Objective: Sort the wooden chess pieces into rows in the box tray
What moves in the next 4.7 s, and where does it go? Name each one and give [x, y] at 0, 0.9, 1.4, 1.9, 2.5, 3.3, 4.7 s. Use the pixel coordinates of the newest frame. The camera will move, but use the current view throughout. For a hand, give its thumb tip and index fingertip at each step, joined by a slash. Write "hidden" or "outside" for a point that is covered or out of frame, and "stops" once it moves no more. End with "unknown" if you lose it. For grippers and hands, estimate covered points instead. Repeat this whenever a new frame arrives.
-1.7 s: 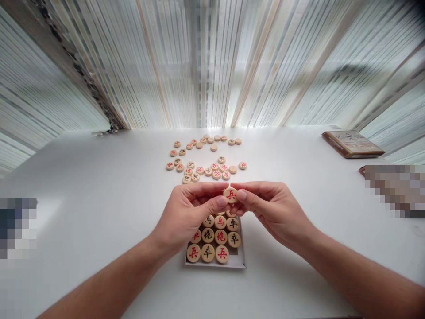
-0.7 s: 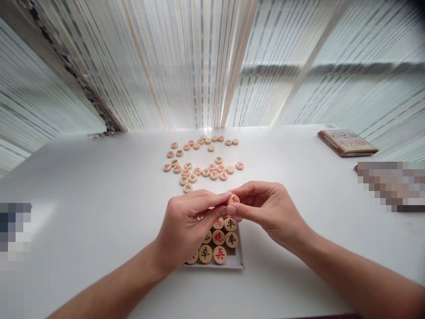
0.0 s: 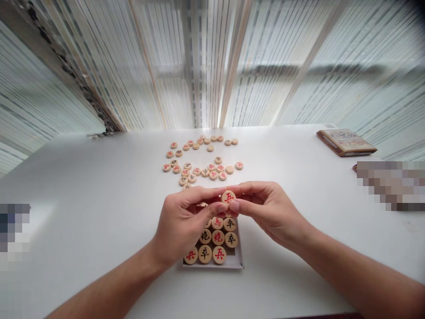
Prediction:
round wooden chess piece with red 兵: [228, 199] [230, 202] [227, 198] [227, 198] [227, 198] [233, 207] [229, 203]
left hand: [229, 205]/[232, 192] [234, 213]/[232, 201] [222, 204]/[229, 196] [229, 205]/[230, 190] [231, 203]/[229, 194] [234, 216]/[239, 202] [233, 212]/[231, 200]
right hand: [227, 209]/[221, 192] [228, 210]/[229, 202] [229, 205]/[227, 195] [230, 201]/[225, 189] [227, 204]/[221, 196] [221, 223]/[228, 213] [225, 216]/[222, 208]

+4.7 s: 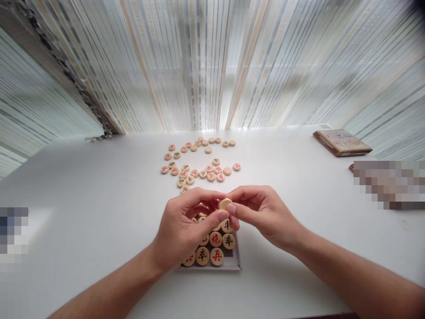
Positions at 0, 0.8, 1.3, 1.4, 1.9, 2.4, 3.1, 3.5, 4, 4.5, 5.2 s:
round wooden chess piece with red 兵: [225, 205] [225, 208] [227, 238] [229, 249] [232, 258] stops
round wooden chess piece with black 卒: hidden hidden [239, 199] [239, 199] [239, 199] [239, 199] [239, 199] [239, 199] [243, 196] [241, 194] [228, 201]
left hand: [229, 213]/[228, 201] [219, 208]/[226, 213] [204, 201]/[218, 204] [204, 202]/[219, 205] [205, 202]/[219, 207] [205, 201]/[219, 206] [205, 202]/[220, 207] [205, 201]/[219, 206] [203, 198]/[216, 202] [182, 174]/[188, 170] [218, 201]/[223, 201]
right hand: [221, 217]/[219, 209] [220, 222]/[219, 208] [227, 245]/[230, 240] [232, 257]/[234, 253] [240, 266]/[239, 264] [241, 266]/[239, 269] [242, 260]/[236, 274] [238, 197]/[244, 209] [245, 201]/[239, 194] [241, 199]/[242, 194] [224, 211]/[230, 200]

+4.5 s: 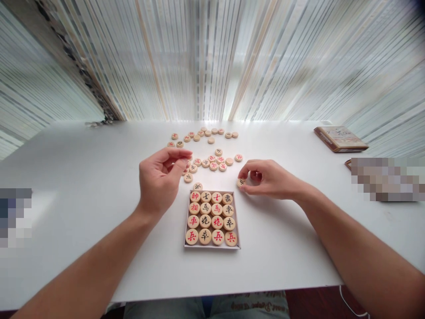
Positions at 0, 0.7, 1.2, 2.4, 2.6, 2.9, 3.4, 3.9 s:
round wooden chess piece with black 卒: [242, 183] [231, 187] [228, 191] [227, 186] [226, 186] [227, 184] [230, 187] [230, 191]
left hand: [187, 161]/[193, 156] [221, 187]/[226, 187] [227, 191]/[234, 193] [234, 196]/[233, 186] [232, 191]/[232, 179] [234, 194]/[230, 175] [233, 197]/[230, 180] [234, 200]/[237, 187]
right hand: [242, 187]/[242, 184] [227, 196]/[232, 186] [226, 200]/[224, 190] [230, 189]/[227, 187] [230, 186]/[224, 177] [228, 193]/[223, 177] [225, 204]/[222, 178] [228, 192]/[228, 192]

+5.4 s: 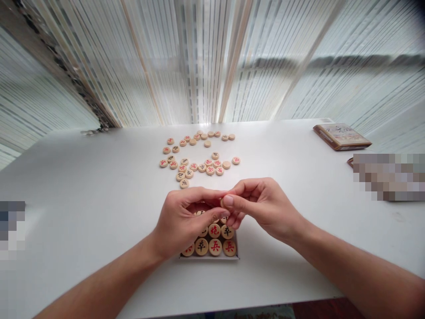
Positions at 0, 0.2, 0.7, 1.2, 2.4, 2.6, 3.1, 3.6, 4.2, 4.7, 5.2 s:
round wooden chess piece with black 卒: [225, 202] [226, 202] [226, 197] [223, 191] [224, 192] [224, 194] [225, 199] [225, 201] [227, 202] [226, 197] [224, 197]
left hand: [228, 213]/[233, 197] [227, 211]/[233, 196] [224, 204]/[230, 190] [220, 199]/[224, 189] [228, 202]/[227, 190] [227, 203]/[227, 188] [226, 207]/[230, 191] [230, 212]/[233, 195] [231, 214]/[239, 195] [229, 206]/[234, 193] [219, 202]/[225, 199]
right hand: [221, 211]/[226, 207] [222, 201]/[225, 208] [223, 220]/[223, 199] [221, 205]/[218, 190] [225, 190]/[219, 204] [225, 186]/[217, 207] [216, 217]/[219, 207] [223, 196]/[229, 211] [221, 216]/[229, 211] [222, 222]/[227, 206] [220, 199]/[221, 200]

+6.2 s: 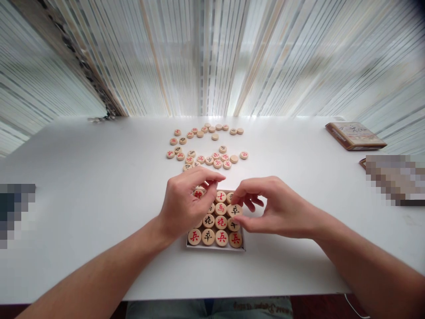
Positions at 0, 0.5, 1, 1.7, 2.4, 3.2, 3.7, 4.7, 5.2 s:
round wooden chess piece with black 卒: [235, 211] [236, 240] [235, 240] [236, 239] [234, 239] [234, 239] [234, 239] hidden hidden
printed Chinese chess box lid: [396, 180] [396, 180] [396, 180] [396, 180] [396, 180] [398, 170] [331, 178] [214, 228] [215, 224]
left hand: [214, 182]/[225, 183] [214, 183]/[226, 184] [213, 182]/[225, 183] [213, 182]/[225, 182] [213, 180]/[222, 180] [219, 178]/[224, 176] [205, 203]/[208, 186] [201, 244]/[195, 203] [201, 241]/[195, 205]
right hand: [235, 219]/[237, 213] [240, 248]/[238, 242] [242, 245]/[240, 249] [241, 247]/[234, 248] [233, 226]/[237, 228] [371, 177]/[380, 171] [357, 194]/[337, 192] [241, 220]/[236, 196] [239, 217]/[235, 197]

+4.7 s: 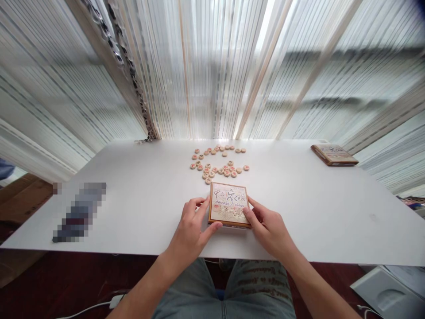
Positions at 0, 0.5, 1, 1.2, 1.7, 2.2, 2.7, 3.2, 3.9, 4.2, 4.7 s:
printed Chinese chess box lid: [229, 205] [229, 205] [229, 206] [229, 205] [229, 210] [229, 213] [241, 220] [238, 222] [238, 214] [235, 211] [235, 209]
left hand: [220, 221]/[215, 196] [219, 221]/[214, 199] [212, 216]/[209, 198] [212, 215]/[212, 198] [216, 219]/[214, 203] [220, 208]/[212, 192] [229, 201]/[223, 200] [226, 198]/[222, 205] [228, 201]/[220, 191] [227, 201]/[216, 187] [228, 203]/[215, 190]
right hand: [245, 207]/[242, 195] [244, 207]/[242, 197] [238, 215]/[242, 189] [232, 236]/[227, 187] [234, 238]/[223, 196] [235, 239]/[223, 196] [234, 199]/[229, 200] [232, 199]/[231, 203] [235, 198]/[237, 194] [233, 201]/[238, 186] [234, 204]/[240, 189]

